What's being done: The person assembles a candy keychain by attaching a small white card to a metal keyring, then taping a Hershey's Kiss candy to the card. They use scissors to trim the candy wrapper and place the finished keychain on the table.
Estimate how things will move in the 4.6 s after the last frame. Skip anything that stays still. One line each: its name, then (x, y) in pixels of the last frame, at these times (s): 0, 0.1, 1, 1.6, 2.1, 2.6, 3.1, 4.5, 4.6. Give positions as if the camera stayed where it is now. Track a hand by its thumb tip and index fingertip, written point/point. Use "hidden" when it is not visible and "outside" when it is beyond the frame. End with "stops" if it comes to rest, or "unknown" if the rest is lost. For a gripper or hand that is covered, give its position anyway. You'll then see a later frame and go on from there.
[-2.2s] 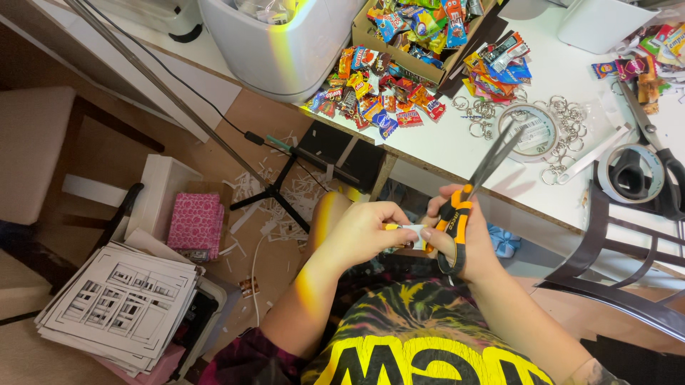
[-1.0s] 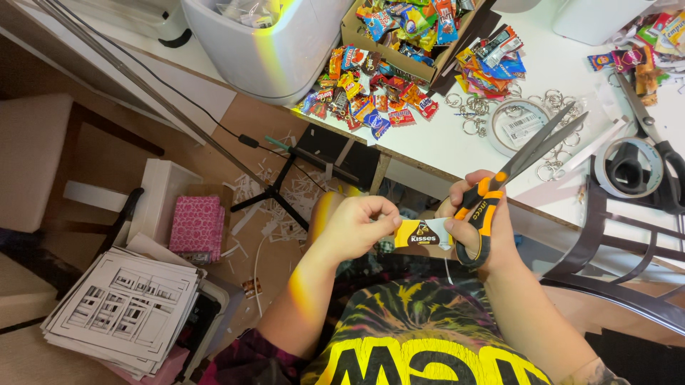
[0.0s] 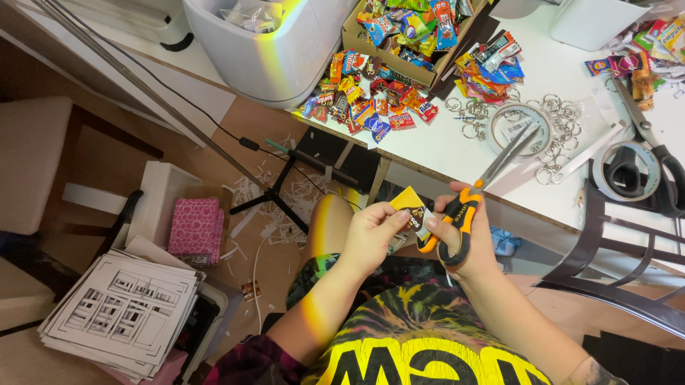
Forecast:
orange and black scissors: (474, 191) (472, 191) (461, 199) (474, 194) (469, 189) (485, 185) (478, 186) stops
yellow Kisses wrapper: (413, 212) (412, 211) (405, 224) (414, 217) (408, 212) (422, 215) (420, 221) stops
left hand: (407, 211)/(407, 218) (403, 206)/(406, 215) (404, 212)/(398, 209) (395, 210)/(397, 197) (402, 217)/(400, 207) (396, 221)/(407, 214) (406, 221)/(408, 222) (418, 228)/(414, 240) (420, 232)/(413, 242)
right hand: (425, 219)/(454, 187) (423, 221)/(450, 189) (419, 233)/(443, 194) (426, 225)/(452, 189) (426, 215)/(448, 185) (428, 216)/(461, 183) (426, 220)/(455, 184) (423, 224)/(455, 182) (427, 218)/(461, 180)

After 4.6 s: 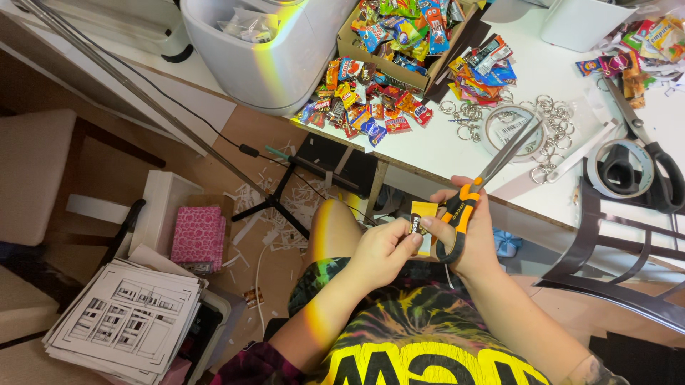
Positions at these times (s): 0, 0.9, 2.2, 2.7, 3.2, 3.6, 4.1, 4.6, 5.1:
orange and black scissors: (474, 188) (491, 168) (433, 213) (410, 210) (416, 210) (428, 209) (427, 207) (424, 225) (422, 229)
yellow Kisses wrapper: (422, 224) (418, 202) (401, 145) stops
left hand: (417, 235)/(410, 245) (403, 203)/(396, 188) (413, 202)/(403, 193) (376, 190)/(376, 194) (322, 177)/(333, 192) (365, 187)/(384, 190) (346, 172)/(355, 180) (416, 205)/(412, 204) (406, 203)/(399, 210)
right hand: (424, 221)/(456, 183) (440, 203)/(469, 166) (423, 247)/(446, 193) (421, 227)/(421, 191) (418, 243)/(426, 191) (426, 237)/(440, 192) (435, 241)/(438, 192) (486, 254)/(414, 231) (476, 255)/(395, 233)

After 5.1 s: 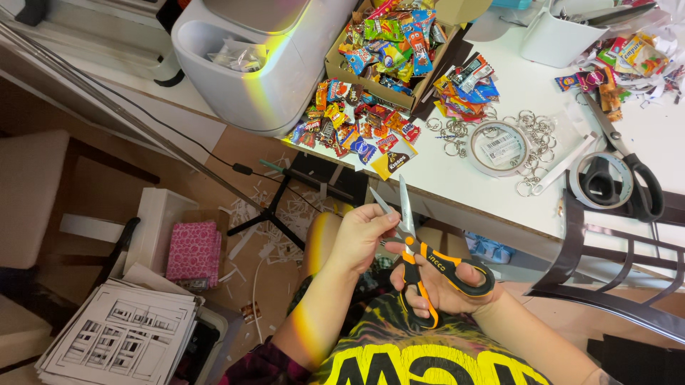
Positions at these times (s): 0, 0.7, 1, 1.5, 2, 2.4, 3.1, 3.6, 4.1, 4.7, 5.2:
orange and black scissors: (412, 244) (410, 255) (429, 246) (517, 181) (549, 146) (559, 145) stops
tape roll with barcode label: (499, 148) (499, 148) (499, 148) (499, 148) (499, 148) (499, 148) (518, 126) (540, 125) stops
bunch of colorful candy keychains: (467, 92) (467, 92) (467, 92) (467, 92) (467, 92) (467, 92) (480, 75) (483, 71) (479, 70) (484, 72) (484, 77)
left hand: (397, 216)/(391, 223) (365, 194)/(358, 184) (350, 192)/(356, 196) (390, 210)/(391, 209) (388, 207)/(396, 197) (399, 217)/(397, 203) (399, 219)/(401, 211) (400, 221)/(404, 214) (396, 226)/(401, 219) (402, 223)/(406, 217) (464, 189)/(470, 183)
right hand: (464, 268)/(387, 247) (459, 280)/(387, 257) (425, 294)/(423, 223) (520, 222)/(513, 165) (553, 182)/(558, 174) (477, 170)/(477, 146) (440, 140)/(452, 112) (476, 107)/(482, 91) (471, 97)/(478, 91) (477, 87)/(478, 90) (486, 95)/(490, 92)

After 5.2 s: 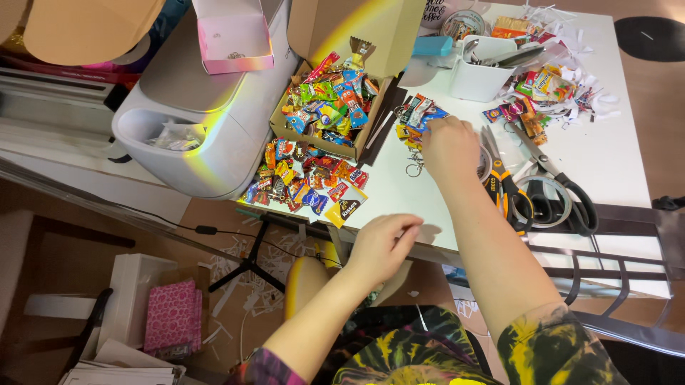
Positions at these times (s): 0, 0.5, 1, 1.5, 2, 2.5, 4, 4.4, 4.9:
blue and orange candy keychain: hidden hidden (415, 142) (389, 170) (397, 174) (398, 177) (395, 183) (398, 182) (393, 180)
left hand: (416, 228)/(421, 220) (424, 208)/(428, 200) (412, 196)/(415, 183) (382, 179)/(393, 170) (387, 178)/(398, 167) (388, 175)/(406, 173) (388, 177)/(398, 169) (399, 184)/(401, 166) (382, 179)/(391, 172)
right hand: (428, 133)/(432, 130) (418, 116)/(436, 92) (413, 150)/(414, 146) (402, 185)/(397, 183) (405, 169)/(404, 161) (408, 168)/(407, 166) (416, 153)/(405, 150) (406, 167)/(398, 159) (420, 151)/(419, 148)

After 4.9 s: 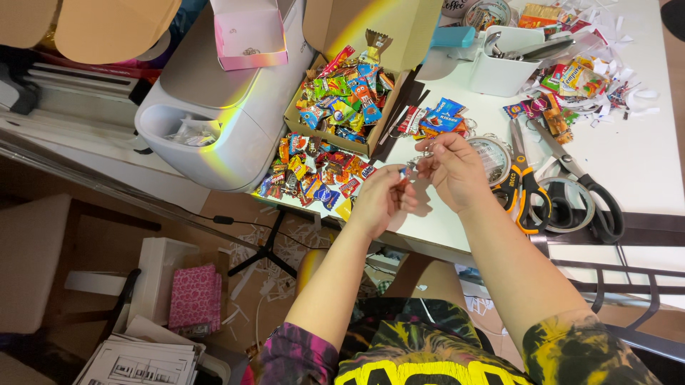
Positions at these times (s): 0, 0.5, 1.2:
right hand: (434, 147)/(433, 144) (422, 159)/(427, 154) (439, 140)/(439, 133)

